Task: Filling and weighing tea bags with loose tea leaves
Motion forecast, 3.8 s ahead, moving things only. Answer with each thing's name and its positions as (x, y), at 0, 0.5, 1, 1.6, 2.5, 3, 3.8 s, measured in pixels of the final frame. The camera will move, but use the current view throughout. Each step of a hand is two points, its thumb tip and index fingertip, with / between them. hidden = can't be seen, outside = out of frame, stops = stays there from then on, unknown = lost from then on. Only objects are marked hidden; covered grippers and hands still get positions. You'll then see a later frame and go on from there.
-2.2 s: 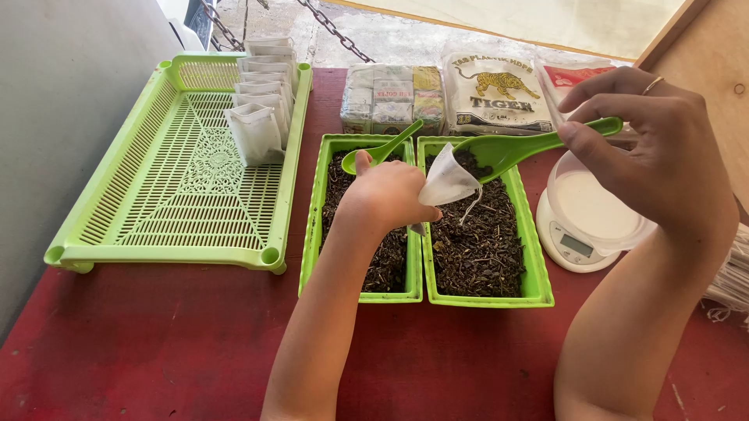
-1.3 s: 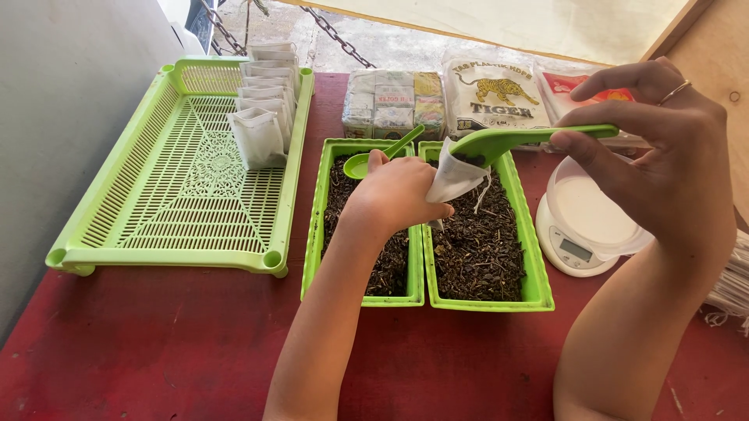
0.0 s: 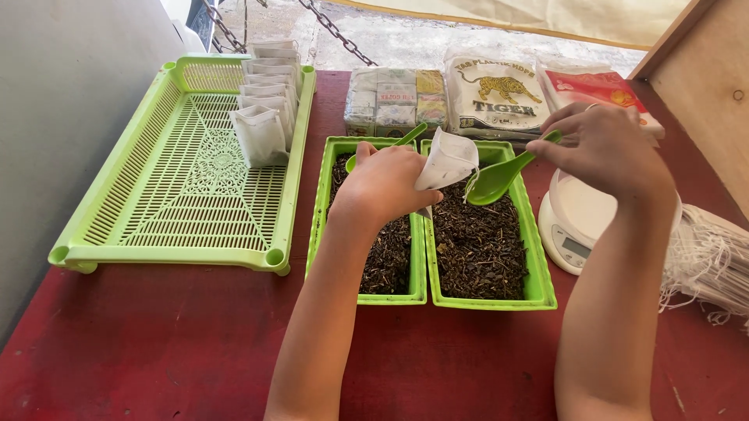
white drawstring tea bag: (446, 163) (447, 161) (457, 157) (470, 158) (491, 132) (493, 116) (502, 104)
green plastic spoon: (508, 171) (496, 196) (479, 197) stops
left hand: (438, 196)/(422, 187) (441, 196)/(418, 191) (450, 187)/(425, 181) (483, 208)/(449, 174) (483, 175)/(465, 181) (489, 164)/(473, 164) (483, 162)/(469, 164)
right hand: (529, 144)/(540, 153) (514, 177)/(536, 195) (508, 179)/(501, 158) (490, 148)/(494, 151) (537, 114)/(539, 111) (507, 165)/(494, 140) (498, 167)/(496, 150)

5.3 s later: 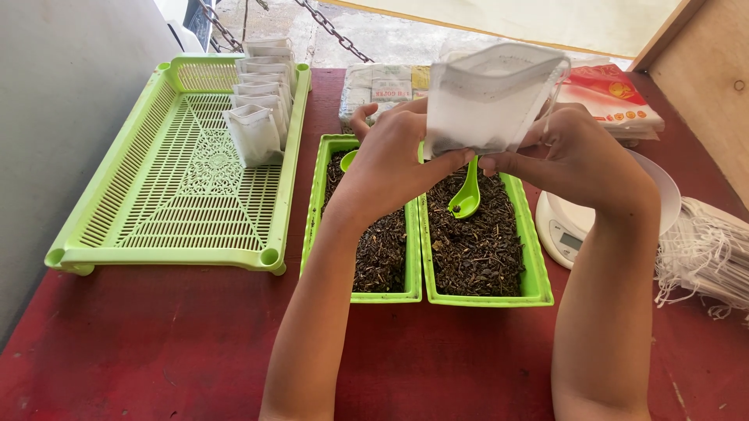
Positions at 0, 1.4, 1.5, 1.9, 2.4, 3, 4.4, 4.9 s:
white drawstring tea bag: (488, 103) (496, 123) (496, 130) (492, 140) (488, 159) (478, 158) (469, 171) (460, 171)
left hand: (471, 154)/(446, 170) (479, 157)/(461, 160) (475, 159)/(469, 155) (476, 166)/(466, 154) (490, 145)/(475, 132) (460, 137)/(458, 132) (478, 148)/(464, 145) (460, 137)/(455, 140)
right hand: (484, 170)/(498, 178) (495, 144)/(495, 139) (492, 141)/(499, 142) (502, 123)/(502, 112) (485, 144)/(491, 135) (520, 111)/(485, 110) (484, 148)/(483, 134) (480, 149)/(480, 137)

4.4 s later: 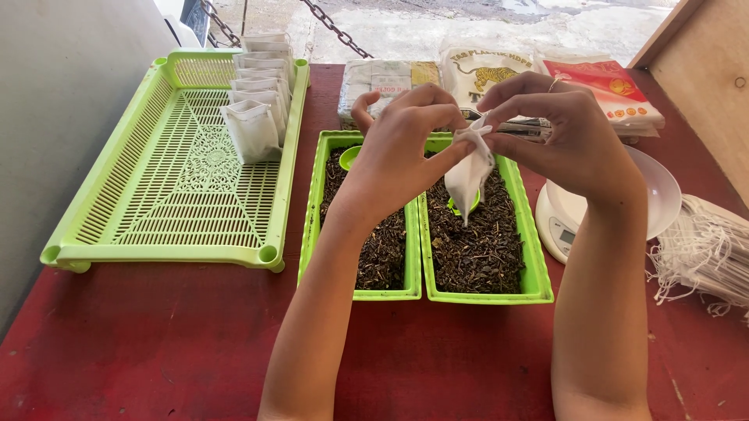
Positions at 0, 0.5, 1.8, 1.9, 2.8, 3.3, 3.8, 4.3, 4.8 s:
white drawstring tea bag: (469, 167) (460, 167) (460, 176) (459, 177) (470, 148) (465, 147) (459, 140) (462, 145) (461, 146)
green plastic spoon: (472, 201) (472, 201) (472, 201) (472, 201) (472, 201) (472, 201) (472, 201) (471, 186) (467, 181)
left hand: (479, 143)/(465, 140) (460, 133)/(456, 135) (468, 146)/(461, 151) (464, 144)/(460, 149) (478, 197)/(457, 163) (464, 197)/(442, 180) (429, 183)/(418, 161) stops
right hand: (484, 144)/(483, 130) (480, 145)/(481, 132) (475, 147)/(480, 144) (475, 148)/(477, 145) (499, 126)/(506, 115) (500, 120)/(503, 112) (502, 147)/(489, 151) (495, 161)/(496, 151) (501, 165)/(505, 155)

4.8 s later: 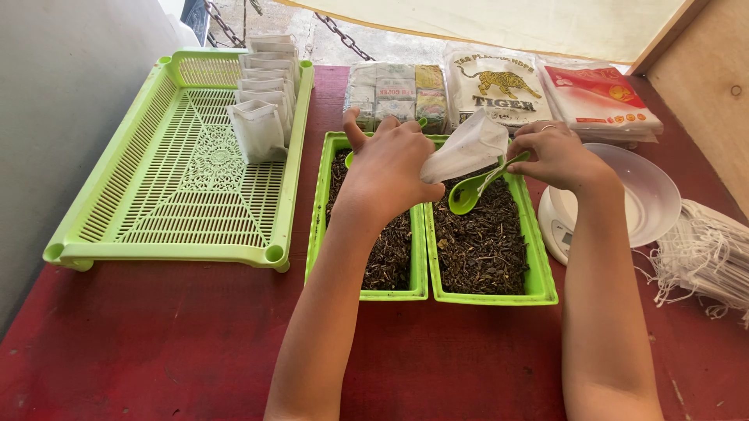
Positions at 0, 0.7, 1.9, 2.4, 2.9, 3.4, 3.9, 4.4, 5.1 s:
white drawstring tea bag: (468, 149) (467, 152) (467, 154) (453, 165) (451, 177) (455, 178) (458, 177) (458, 166) (459, 160)
green plastic spoon: (481, 182) (477, 179) (484, 177) (521, 148) (561, 123) (554, 126) (538, 126) (531, 115) (561, 95)
left hand: (439, 187)/(424, 168) (442, 197)/(421, 181) (439, 196)/(420, 184) (426, 207)/(408, 190) (419, 214)/(403, 200) (426, 214)/(411, 201) (433, 217)/(413, 204) (445, 215)/(416, 197) (441, 207)/(414, 190)
right hand: (504, 168)/(508, 159) (509, 148)/(506, 136) (513, 141)/(512, 137) (559, 108)/(556, 113) (634, 75)/(625, 83) (618, 78)/(606, 87) (583, 87)/(580, 91) (577, 92)/(577, 92) (628, 64)/(623, 55)

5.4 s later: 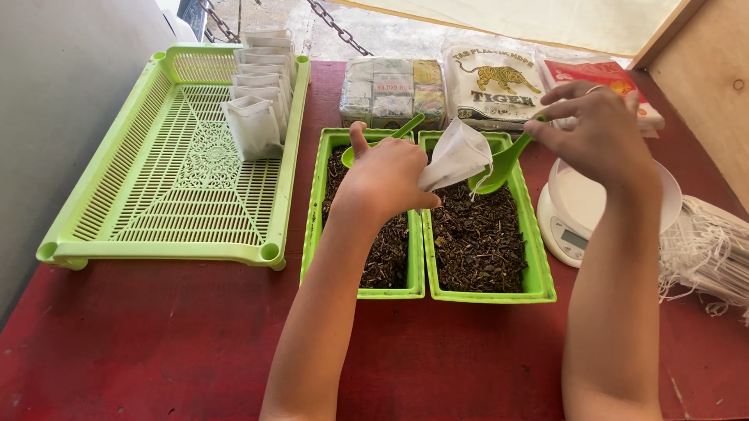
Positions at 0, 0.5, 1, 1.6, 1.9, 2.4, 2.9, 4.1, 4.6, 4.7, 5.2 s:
white drawstring tea bag: (456, 157) (456, 158) (456, 159) (466, 147) (469, 142) (476, 139) (479, 112) (481, 118) (484, 122) stops
green plastic spoon: (509, 156) (487, 178) (485, 186) stops
left hand: (438, 205)/(411, 187) (438, 205)/(412, 188) (438, 206)/(412, 188) (457, 195)/(423, 190) (464, 201)/(430, 185) (464, 181)/(436, 179) (457, 159)/(445, 160) (458, 172)/(436, 158) (463, 172)/(437, 165) (466, 173)/(441, 164) (462, 173)/(442, 174)
right hand: (525, 126)/(533, 126) (509, 152)/(524, 170) (515, 168)/(523, 179) (483, 166)/(489, 174) (499, 133)/(495, 129) (509, 122)/(504, 117) (483, 165)/(478, 141) (465, 174)/(462, 151) (484, 142)/(495, 155) (485, 141)/(491, 150) (483, 143)/(481, 101)

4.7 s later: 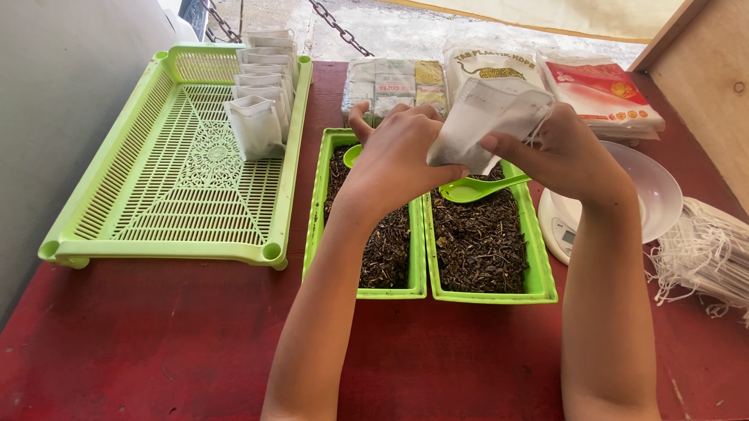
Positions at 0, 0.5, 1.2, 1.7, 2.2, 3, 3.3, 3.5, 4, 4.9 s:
white drawstring tea bag: (488, 123) (493, 122) (490, 122) (491, 128) (487, 128) (487, 129) (488, 141) (484, 149) (467, 143) (464, 131)
left hand: (468, 172)/(444, 164) (464, 172)/(445, 173) (474, 170)/(456, 163) (473, 158)/(459, 160) (469, 173)/(448, 167) (478, 161)/(447, 161) (467, 145)/(474, 138) (459, 153)/(471, 139) (444, 123)/(438, 138) (432, 120)/(429, 122)
right hand: (488, 140)/(494, 150) (486, 142)/(484, 101) (489, 132)/(488, 125) (479, 146)/(481, 108) (487, 133)/(489, 101) (486, 133)/(489, 109) (491, 140)/(481, 125) (481, 153)/(474, 134) (492, 134)/(474, 146) (496, 124)/(499, 131)

